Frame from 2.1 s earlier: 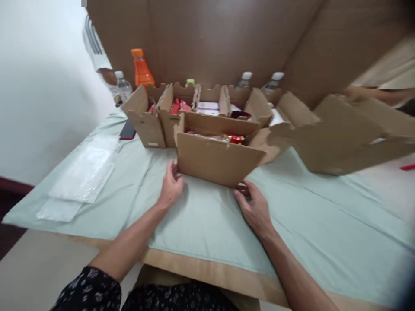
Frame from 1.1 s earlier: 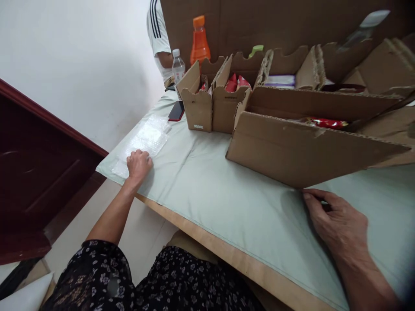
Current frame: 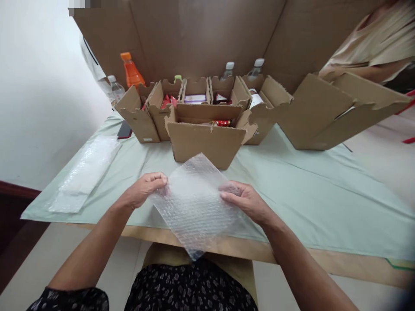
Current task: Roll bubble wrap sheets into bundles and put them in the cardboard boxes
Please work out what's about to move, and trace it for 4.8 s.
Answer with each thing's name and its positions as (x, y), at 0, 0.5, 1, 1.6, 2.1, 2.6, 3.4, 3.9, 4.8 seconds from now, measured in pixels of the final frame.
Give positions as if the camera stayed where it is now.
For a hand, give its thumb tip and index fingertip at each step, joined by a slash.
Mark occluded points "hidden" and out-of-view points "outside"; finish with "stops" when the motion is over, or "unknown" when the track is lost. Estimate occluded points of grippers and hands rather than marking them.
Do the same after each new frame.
square bubble wrap sheet: (196, 204) (200, 208) (203, 206) (206, 207) (203, 206) (204, 199) (206, 195) (200, 202) (190, 203)
left hand: (172, 183)/(168, 189) (165, 201)/(169, 188) (189, 202)/(193, 185) (196, 206)/(195, 187) (188, 222)/(188, 199) (175, 201)/(181, 194) (178, 184)/(177, 176) (173, 183)/(174, 180) (191, 242)/(196, 224)
right hand: (219, 193)/(219, 194) (222, 187)/(219, 180) (206, 196)/(201, 183) (225, 255)/(220, 223) (231, 235)/(223, 230) (235, 203)/(233, 206) (229, 188)/(232, 183) (224, 204)/(223, 195) (207, 227)/(202, 227)

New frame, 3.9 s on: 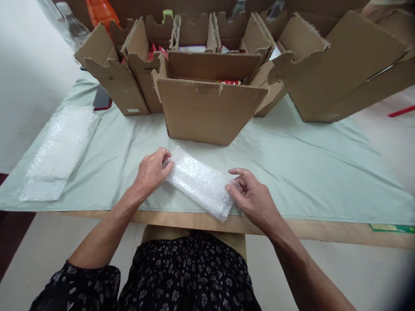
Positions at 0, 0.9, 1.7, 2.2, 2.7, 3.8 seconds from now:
square bubble wrap sheet: (200, 182) (189, 184) (191, 181) (195, 185) (198, 183) (212, 189)
left hand: (169, 163)/(170, 159) (192, 224)/(197, 207) (181, 196)/(184, 190) (186, 209)/(188, 198) (186, 184)/(188, 177) (200, 194)/(203, 167)
right hand: (227, 185)/(226, 175) (209, 210)/(203, 208) (202, 198)/(199, 190) (203, 204)/(197, 200) (201, 202)/(197, 193) (216, 197)/(213, 191)

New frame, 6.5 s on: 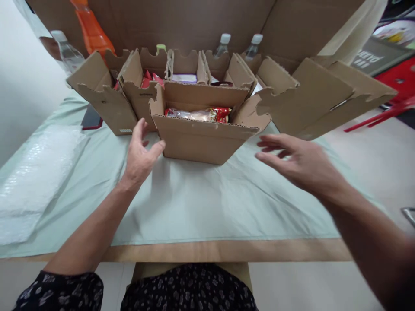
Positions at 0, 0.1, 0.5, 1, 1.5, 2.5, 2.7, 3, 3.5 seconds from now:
cardboard box with red snack bag: (201, 125) (201, 124) (193, 161) (217, 165) (299, 195) (360, 183) (379, 172) (343, 139) (320, 117)
left hand: (165, 141)/(149, 118) (174, 141)/(162, 120) (156, 193)/(147, 174) (182, 210)/(171, 184) (238, 179)/(240, 154) (238, 177)/(234, 156) (236, 180)/(236, 158) (234, 180)/(240, 170) (234, 181)/(241, 175)
right hand: (253, 151)/(255, 144) (237, 153)/(239, 139) (225, 181)/(226, 181) (253, 193)/(253, 187) (304, 249)/(326, 220) (358, 213)/(391, 196) (361, 201)/outside (323, 168)/(407, 159) (282, 157)/(317, 145)

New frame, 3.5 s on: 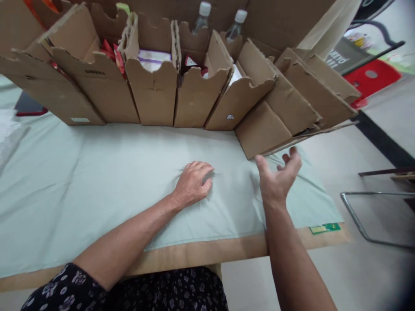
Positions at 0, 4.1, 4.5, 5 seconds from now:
left hand: (207, 178)/(214, 172) (214, 255)/(217, 233) (151, 234)/(155, 228) (159, 230)/(156, 222)
right hand: (254, 153)/(287, 141) (237, 148)/(236, 143) (238, 156)/(235, 149) (192, 220)/(187, 222)

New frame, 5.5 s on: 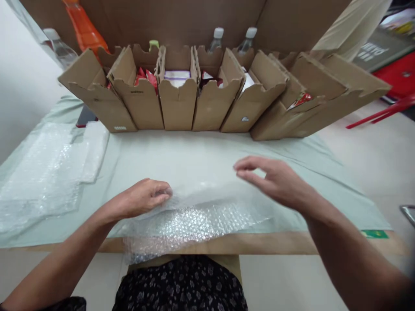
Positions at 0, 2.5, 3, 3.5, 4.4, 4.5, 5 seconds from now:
long bubble wrap sheet: (198, 220) hidden (190, 229) (193, 224) (184, 219) (185, 220) (188, 202)
cardboard box with white carton: (253, 93) (230, 139) (245, 128) (251, 121) stops
right hand: (240, 166)/(237, 169) (216, 177)/(221, 196) (189, 139)/(188, 136) (192, 104)/(194, 105) (225, 202)/(225, 204) (230, 196)/(231, 197) (230, 192)/(224, 185)

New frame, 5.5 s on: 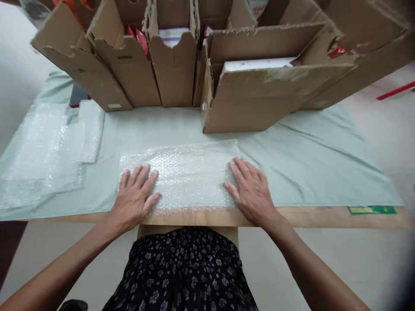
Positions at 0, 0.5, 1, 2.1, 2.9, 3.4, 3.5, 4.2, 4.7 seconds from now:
long bubble wrap sheet: (182, 177) (181, 176) (181, 176) (198, 173) (194, 173) (201, 173) (200, 172) (207, 177) (200, 175)
left hand: (158, 190)/(159, 169) (170, 182)/(168, 160) (168, 209)/(169, 183) (145, 167)/(141, 151) (173, 194)/(178, 177) (143, 168)/(137, 167) (149, 168)/(143, 168) (152, 179)/(146, 180) (138, 151)/(139, 153)
right hand: (226, 179)/(228, 162) (203, 169)/(203, 152) (251, 193)/(237, 185) (249, 176)/(254, 163) (226, 185)/(220, 175) (244, 171)/(249, 167) (243, 172)/(248, 171) (249, 173)/(247, 162) (246, 191)/(244, 180)

